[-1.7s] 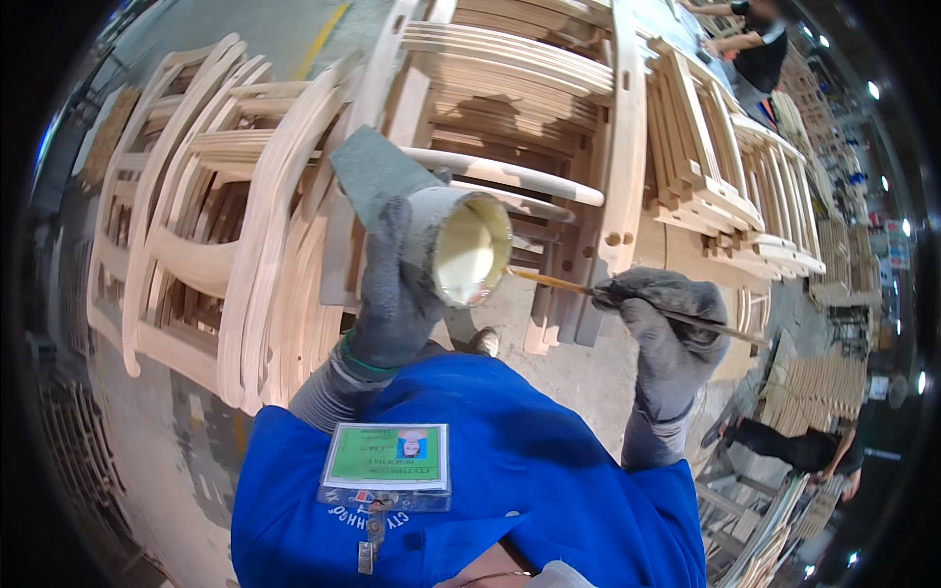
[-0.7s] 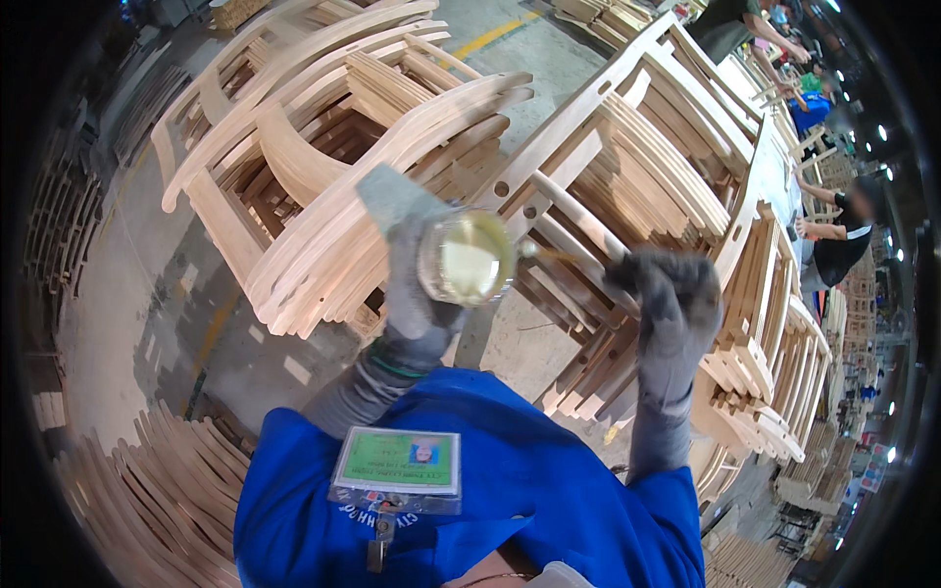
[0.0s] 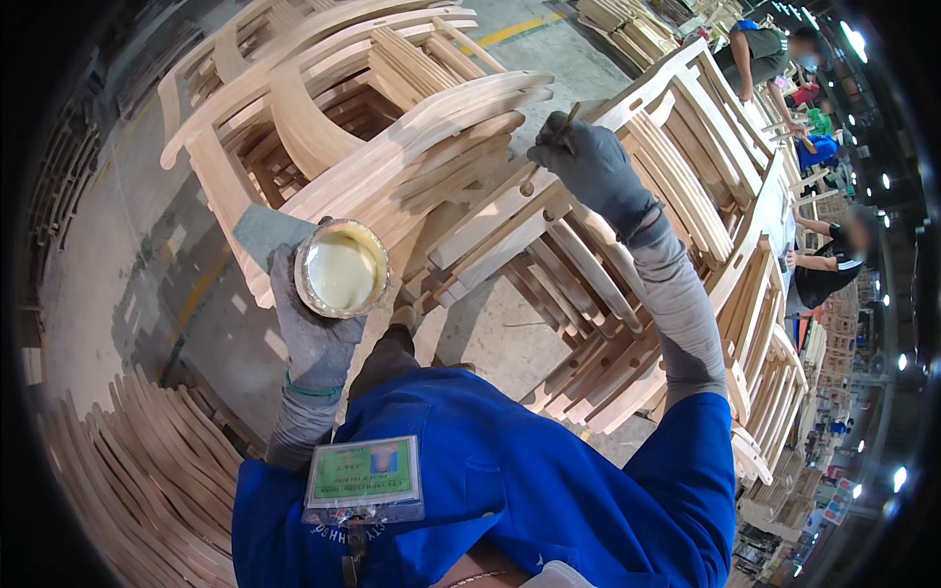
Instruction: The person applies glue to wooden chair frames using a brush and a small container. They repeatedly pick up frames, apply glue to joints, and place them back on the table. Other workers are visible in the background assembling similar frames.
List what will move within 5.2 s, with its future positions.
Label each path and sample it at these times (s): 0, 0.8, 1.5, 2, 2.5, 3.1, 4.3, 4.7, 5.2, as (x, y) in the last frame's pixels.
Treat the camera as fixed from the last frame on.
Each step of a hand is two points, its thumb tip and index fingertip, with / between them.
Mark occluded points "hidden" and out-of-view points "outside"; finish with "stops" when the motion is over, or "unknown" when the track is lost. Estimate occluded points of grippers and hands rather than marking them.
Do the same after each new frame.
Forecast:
small glue cup with flat grey-green blade: (338, 268) (366, 229) (497, 149) (553, 162) (496, 162) (476, 159) (588, 150) (611, 183) (600, 198)
thin wooden glue brush: (553, 146) (602, 151) (579, 294) (643, 275) (701, 92) (685, 104) (670, 247) (680, 287) (772, 301)
left hand: (286, 271)/(317, 234) (325, 227)/(341, 189) (438, 112)/(486, 98) (497, 131)/(542, 125) (461, 144)/(474, 123) (427, 126)/(456, 116) (578, 154)/(564, 107) (573, 124)/(601, 122) (591, 172)/(597, 155)
right hand: (535, 154)/(545, 151) (580, 155)/(586, 157) (584, 332)/(601, 313) (664, 281)/(669, 279) (700, 84)/(697, 88) (672, 101)/(668, 96) (657, 266)/(665, 248) (685, 311)/(696, 298) (784, 309)/(780, 305)

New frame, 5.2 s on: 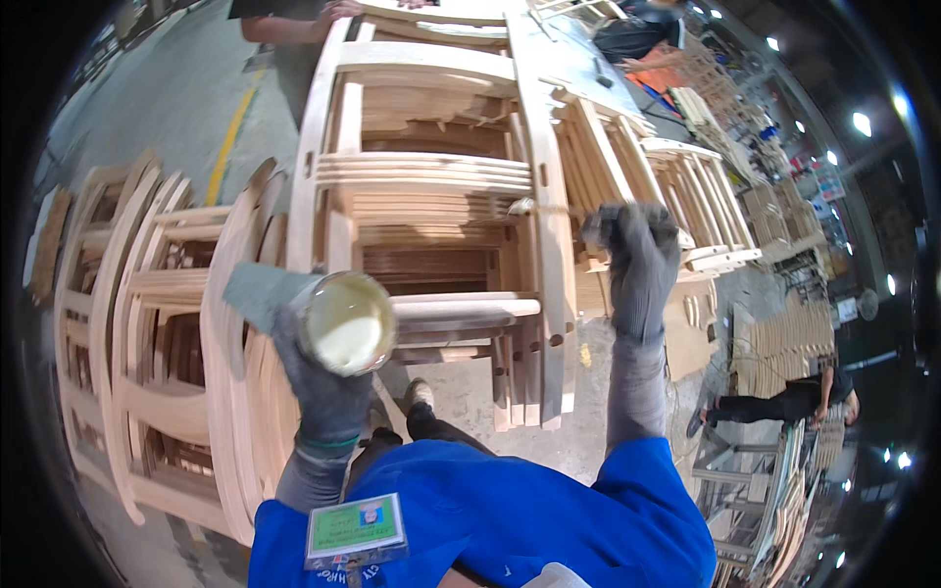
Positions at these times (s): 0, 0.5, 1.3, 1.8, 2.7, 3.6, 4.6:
small glue cup with flat grey-green blade: (344, 322) (322, 335) (280, 353) (186, 401) (421, 568) (720, 271) (662, 225)
thin wooden glue brush: (603, 216) (575, 135) (575, 139) (577, 240) (724, 460) (756, 408) (725, 221)
left hand: (311, 321)/(308, 282) (265, 339)/(283, 301) (240, 360)/(236, 324) (158, 417)/(156, 361) outside/(402, 542) (724, 280)/(727, 242) (678, 226)/(649, 200)
right hand: (623, 213)/(616, 209) (555, 135)/(568, 135) (557, 146)/(570, 141) (583, 244)/(575, 239) (726, 456)/(728, 450) (759, 406)/(758, 402) (727, 221)/(724, 214)

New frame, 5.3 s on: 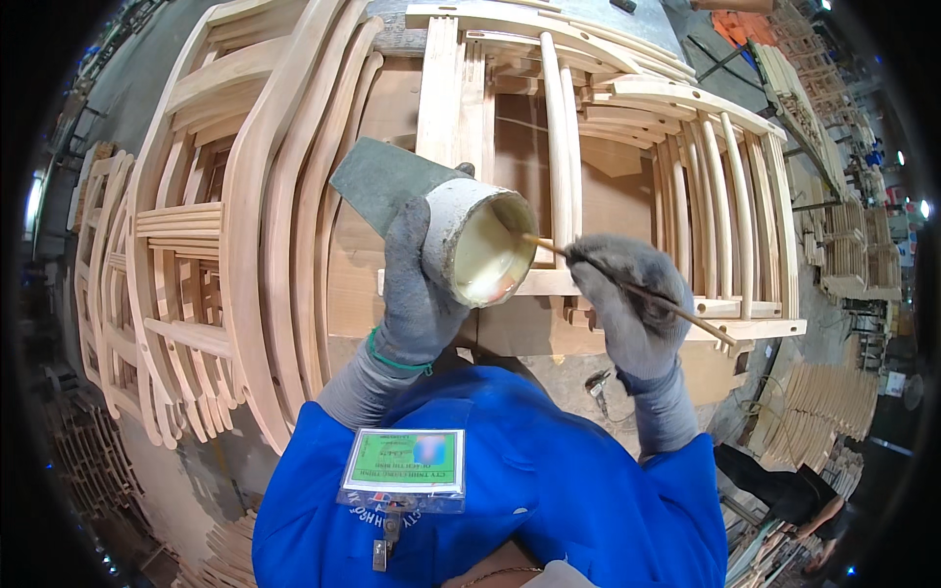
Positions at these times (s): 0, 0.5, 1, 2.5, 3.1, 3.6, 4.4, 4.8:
small glue cup with flat grey-green blade: (476, 241) (516, 240) (510, 242) (473, 256) (425, 242) (365, 171) (354, 154) (352, 153)
thin wooden glue brush: (629, 287) (638, 325) (702, 293) (667, 316) (575, 310) (651, 22) (611, 7) (615, 12)
left hand: (404, 202)/(465, 179) (440, 207)/(497, 180) (445, 212)/(501, 191) (399, 222)/(453, 196) (338, 246)/(399, 190) (297, 178)/(336, 142) (298, 150)/(335, 126) (299, 152)/(334, 126)
right hand: (576, 281)/(594, 257) (651, 343)/(665, 328) (696, 291)/(697, 279) (666, 309)/(668, 297) (581, 327)/(599, 308) (647, 21)/(639, 19) (596, 4)/(604, 14) (601, 9)/(605, 16)

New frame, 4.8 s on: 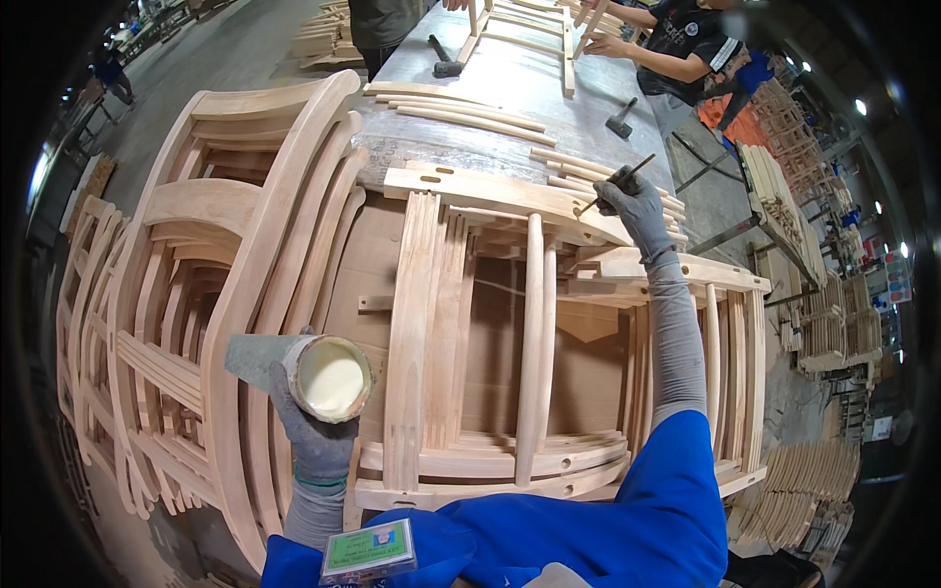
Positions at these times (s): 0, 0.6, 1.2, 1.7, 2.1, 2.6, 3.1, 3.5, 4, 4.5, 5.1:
small glue cup with flat grey-green blade: (326, 376) (328, 378) (341, 416) (350, 407) (344, 372) (335, 369) (330, 373) (318, 378) (328, 434) (390, 516) (324, 502)
thin wooden glue brush: (616, 184) (626, 195) (477, 456) (433, 379) (501, 186) (497, 155) (461, 129) (465, 128) (480, 443) (504, 529) (491, 513)
left hand: (274, 373)/(307, 337) (269, 374)/(302, 338) (270, 404)/(314, 359) (288, 391)/(333, 361) (289, 365)/(327, 335) (282, 364)/(323, 335) (275, 367)/(315, 337) (264, 376)/(299, 344) (263, 433)/(298, 387) (328, 514)/(359, 473) (280, 503)/(302, 469)
right hand: (600, 181)/(604, 187) (618, 191)/(619, 187) (447, 466)/(444, 445) (454, 371)/(443, 367) (507, 171)/(502, 172) (492, 140)/(495, 143) (440, 133)/(456, 134) (440, 127)/(458, 133) (480, 454)/(483, 430) (519, 532)/(519, 519) (506, 517)/(503, 504)

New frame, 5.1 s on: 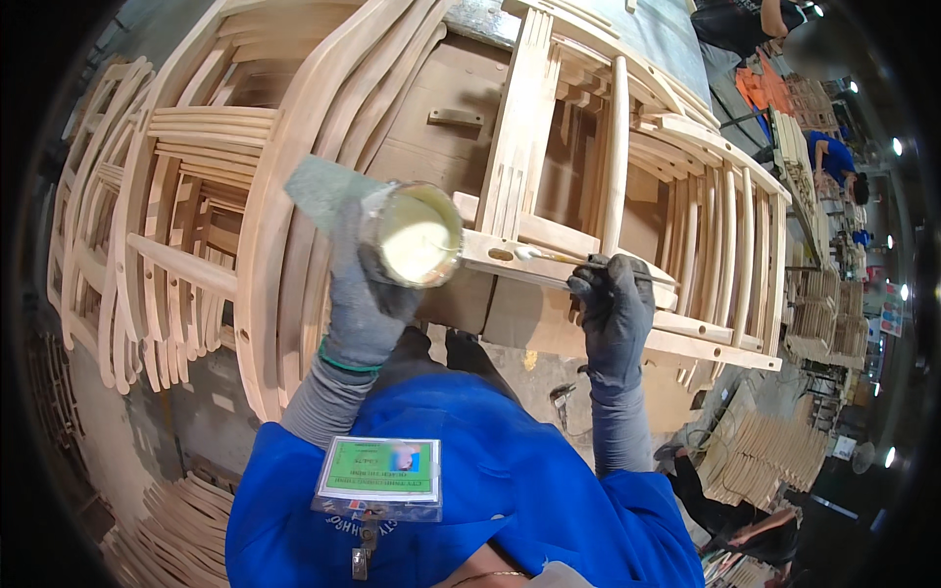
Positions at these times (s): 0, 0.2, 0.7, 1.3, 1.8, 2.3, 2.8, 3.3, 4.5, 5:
small glue cup with flat grey-green blade: (410, 234) (384, 236) (387, 236) (386, 234) (390, 238) (452, 240) (710, 392) (727, 385) (692, 342) (702, 353)
thin wooden glue brush: (600, 266) (581, 274) (581, 263) (565, 252) (572, 256) (655, 328) (744, 441) (744, 454) (754, 355) (767, 372)
left hand: (354, 224)/(389, 196) (353, 241)/(353, 205) (383, 265)/(346, 206) (326, 230)/(356, 192) (392, 258)/(347, 194) (388, 206)/(445, 184) (718, 375)/(715, 342) (730, 372)/(732, 341) (690, 315)/(692, 297) (698, 327)/(706, 314)
right hand: (618, 266)/(613, 255) (599, 270)/(599, 266) (568, 258)/(572, 252) (526, 252)/(539, 246) (536, 249)/(551, 253) (636, 324)/(642, 310) (727, 436)/(745, 431) (737, 466)/(745, 460) (743, 353)/(746, 353) (760, 373)/(761, 363)

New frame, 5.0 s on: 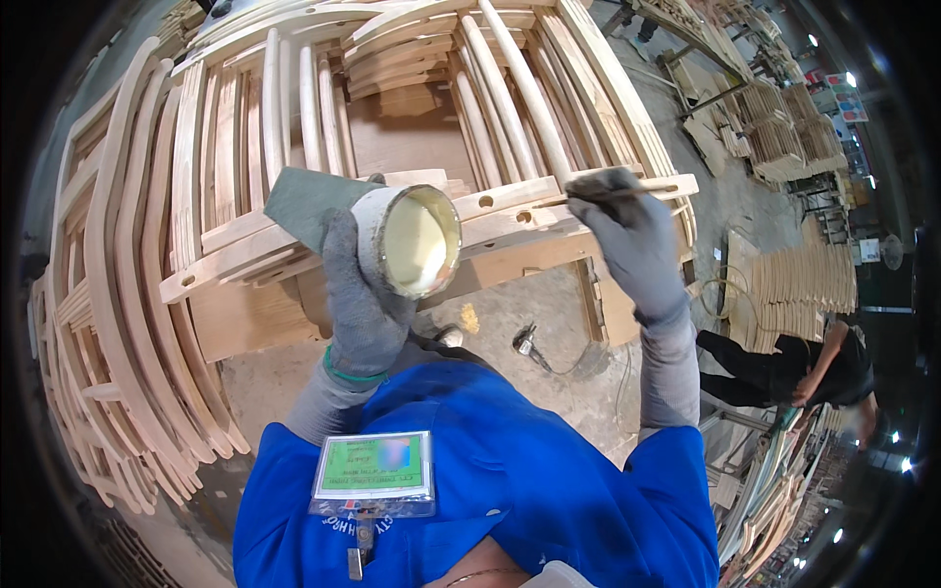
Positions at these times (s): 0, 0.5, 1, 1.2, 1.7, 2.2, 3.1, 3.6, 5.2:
small glue cup with flat grey-green blade: (407, 241) (461, 247) (459, 194) (405, 153) (299, 159) (301, 170) (509, 106) (612, 130) (511, 95)
thin wooden glue brush: (600, 196) (616, 368) (609, 264) (579, 28) outside outside (683, 8) (724, 130) outside
left hand: (332, 221)/(382, 189) (400, 253)/(419, 187) (384, 179)/(425, 143) (335, 148)/(378, 121) (244, 164)/(277, 139) (240, 178)/(275, 150) (461, 91)/(476, 71) (580, 97)/(589, 90) (499, 89)/(478, 76)
right hand: (579, 205)/(579, 189) (601, 377)/(610, 365) (615, 271)/(627, 250) (571, 22)/(572, 19) outside outside (685, 5)/outside (727, 129)/(723, 117) outside

